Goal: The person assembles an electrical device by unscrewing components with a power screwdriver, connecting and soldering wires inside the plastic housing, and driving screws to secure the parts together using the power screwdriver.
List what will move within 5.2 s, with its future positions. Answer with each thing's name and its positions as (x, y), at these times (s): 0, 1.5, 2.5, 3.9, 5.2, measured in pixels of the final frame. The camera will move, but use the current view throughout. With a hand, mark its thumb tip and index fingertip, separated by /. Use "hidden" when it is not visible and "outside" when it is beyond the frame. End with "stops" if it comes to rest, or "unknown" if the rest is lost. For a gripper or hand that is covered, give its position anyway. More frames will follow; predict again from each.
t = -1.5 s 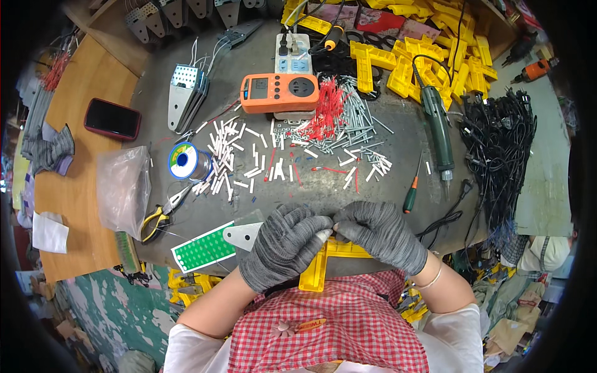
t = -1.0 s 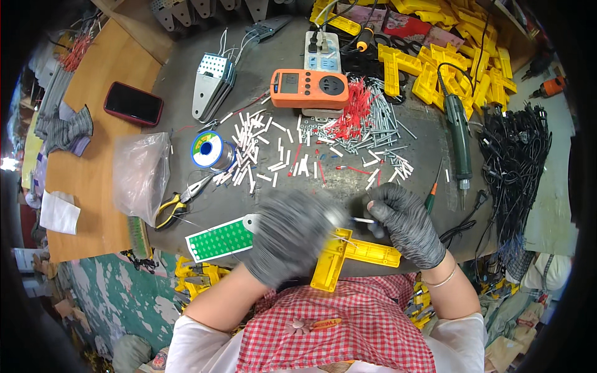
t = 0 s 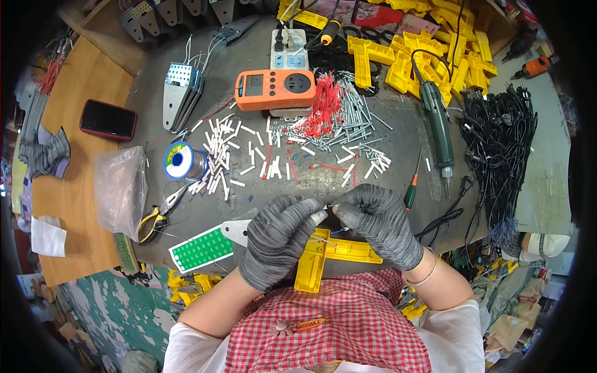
yellow T-shaped housing base half: (323, 251) (323, 251) (323, 251) (323, 251) (307, 236)
black power cord with plug: (440, 221) (442, 219) (436, 213) (415, 209) (426, 208)
short red indicator wire: (328, 167) (328, 167) (328, 167) (319, 188) (306, 225)
left hand: (318, 221)/(314, 206) (318, 226)/(324, 200) (296, 249)/(292, 238) (299, 200)/(302, 198) (301, 237)/(292, 220)
right hand: (339, 211)/(335, 211) (335, 231)/(337, 218) (332, 193)/(335, 189) (311, 200)/(315, 192) (312, 220)/(316, 207)

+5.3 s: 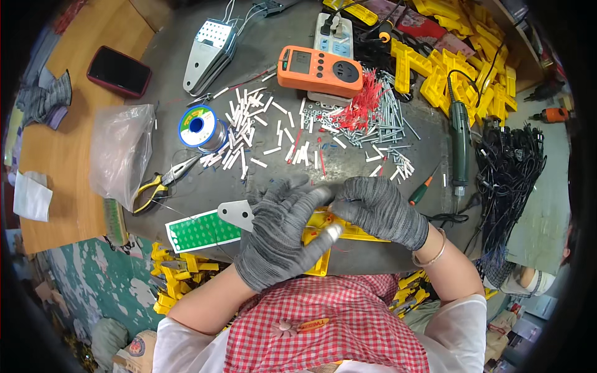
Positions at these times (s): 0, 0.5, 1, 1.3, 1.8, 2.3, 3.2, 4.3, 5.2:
yellow T-shaped housing base half: (328, 228) (330, 233) (330, 232) (335, 232) (324, 237) (320, 253) (324, 239) stops
left hand: (331, 228)/(319, 208) (330, 217)/(329, 208) (321, 216)/(319, 210) (326, 218)/(324, 213) (327, 217)/(323, 213) (333, 224)/(328, 208) (328, 226)/(324, 206) (310, 243)/(321, 233) (314, 246)/(318, 231)
right hand: (335, 211)/(336, 203) (346, 215)/(342, 201) (366, 195)/(352, 198) (367, 201)/(360, 198) (343, 220)/(342, 209) (342, 232)/(339, 206) (337, 210)/(339, 202) (358, 216)/(360, 203) (338, 242)/(339, 232)

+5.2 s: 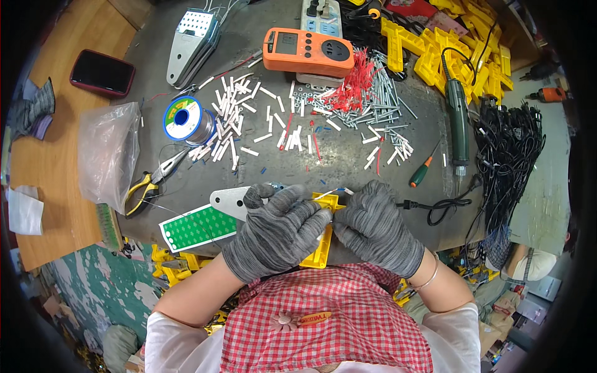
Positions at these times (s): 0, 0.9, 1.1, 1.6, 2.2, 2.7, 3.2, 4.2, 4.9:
yellow T-shaped housing base half: (326, 226) (326, 225) (326, 225) (329, 215) (327, 219) (328, 217) (315, 215) (326, 213) (327, 214)
tapered perforated metal heating plate: (235, 201) (235, 203) (233, 203) (238, 201) (237, 203) (246, 191) (267, 191) (240, 180) (243, 180)
black power cord with plug: (444, 206) (445, 205) (445, 205) (441, 204) (440, 205) (446, 208) (446, 219) stops
black and orange soldering iron: (375, 8) (375, 8) (375, 8) (375, 8) (375, 8) (375, 8) (375, 8) (386, 93) (364, 96)
left hand: (314, 235)/(317, 219) (315, 228)/(321, 211) (315, 225)/(320, 208) (321, 236)/(323, 218) (316, 240)/(321, 228) (316, 244)/(320, 229) (258, 221)/(273, 186) (299, 199)/(300, 193) (303, 207)/(303, 200)
right hand: (339, 230)/(339, 219) (342, 224)/(342, 214) (340, 225)/(342, 217) (347, 229)/(345, 220) (339, 232)/(339, 216) (344, 232)/(340, 221) (355, 33)/(372, 3) (392, 73)/(378, 78) (362, 73)/(351, 85)

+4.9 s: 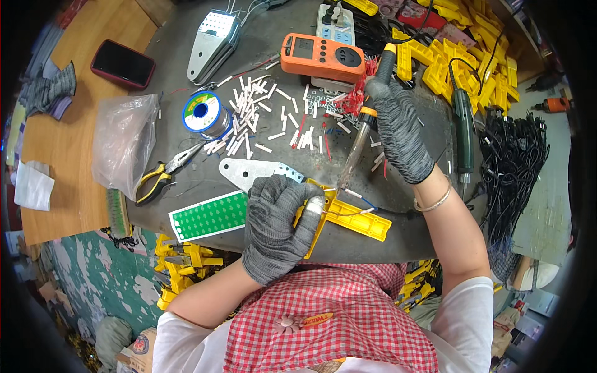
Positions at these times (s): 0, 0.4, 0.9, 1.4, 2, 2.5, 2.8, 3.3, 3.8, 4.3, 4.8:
yellow T-shaped housing base half: (334, 211) (332, 209) (332, 210) (325, 212) (320, 219) (322, 222) (319, 222) (322, 220) (328, 221) stops
tapered perforated metal heating plate: (256, 173) (257, 176) (257, 177) (283, 194) (272, 211) (233, 200) (229, 202) (236, 200) stops
black power cord with plug: (422, 213) (422, 213) (422, 213) (422, 213) (422, 213) (422, 213) (422, 213) (422, 213) (422, 213) (422, 213) (451, 206)
black and orange soldering iron: (373, 101) (376, 120) (369, 121) (443, 86) (403, 11) (396, 4) (388, 20) (394, 46) (420, 34) (408, 26) (384, 16)
left hand: (311, 202)/(311, 196) (315, 219)/(313, 208) (314, 223)/(312, 212) (276, 216)/(288, 169) (285, 234)/(290, 186) (317, 207)/(316, 185) (312, 213)/(313, 191) (317, 215)/(323, 194) (318, 218)/(321, 198) (320, 216)/(322, 199) (319, 211)/(320, 195)
right hand: (371, 78)/(361, 90) (373, 105)/(364, 107) (359, 110)/(353, 105) (449, 81)/(436, 78) (389, 16)/(393, 3) (388, 8)/outside (387, 20)/(375, 7) (413, 41)/(415, 30) (414, 42)/(424, 33) (400, 13)/(402, 22) (364, 208)/(363, 199)

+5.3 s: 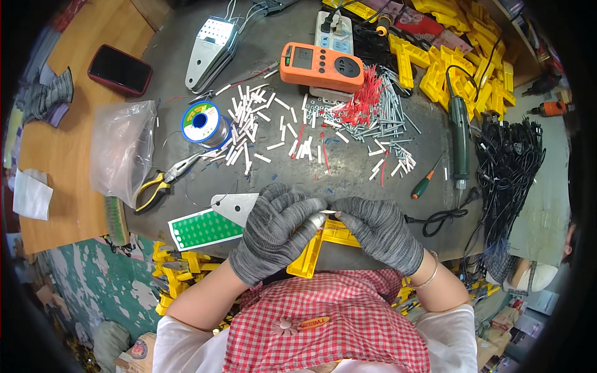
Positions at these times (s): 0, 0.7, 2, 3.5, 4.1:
yellow T-shaped housing base half: (322, 235) (322, 232) (323, 237) hidden (311, 271)
tapered perforated metal heating plate: (238, 207) (235, 206) (254, 206) (236, 208) (236, 208)
black power cord with plug: (438, 219) (439, 219) (443, 219) (454, 227) (453, 229)
left hand: (316, 220)/(316, 204) (312, 238)/(315, 220) (306, 254)/(319, 242) (390, 247)/(394, 195) (371, 215)/(381, 171)
right hand: (341, 219)/(337, 212) (348, 230)/(340, 215) (328, 227)/(323, 216) (328, 237)/(321, 223) (301, 233)/(291, 198)

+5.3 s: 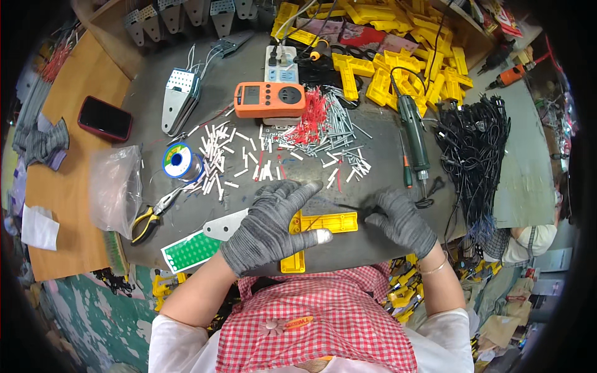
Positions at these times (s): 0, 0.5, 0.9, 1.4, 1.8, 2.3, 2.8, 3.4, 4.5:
yellow T-shaped housing base half: (304, 227) (311, 225) (313, 227) (285, 223) (294, 224) (300, 222) (298, 223) hidden hidden
tapered perforated metal heating plate: (229, 227) (228, 228) (231, 229) (236, 229) (230, 234) (237, 229) (235, 230) (214, 233) (251, 242)
black power cord with plug: (420, 203) (416, 209) (405, 214) (395, 212) (386, 206) stops
yellow T-shaped housing cover half: (352, 71) (352, 71) (352, 71) (352, 71) (352, 71) (382, 88) (405, 191) (301, 227) (291, 235)
left hand: (322, 241)/(310, 189) (316, 232)/(315, 214) (306, 228)/(303, 217) (297, 268)/(297, 257) (294, 268)/(294, 256) (301, 267)/(298, 254) (299, 266)/(296, 253) (287, 239)/(276, 201) (316, 156)/(309, 149)
right hand: (370, 223)/(371, 212) (360, 220)/(357, 216) (330, 226)/(329, 217) (288, 220)/(296, 212) (330, 100)/(344, 90) (387, 110)/(395, 102) (369, 196)/(375, 181) (321, 231)/(309, 201) (353, 159)/(352, 150)

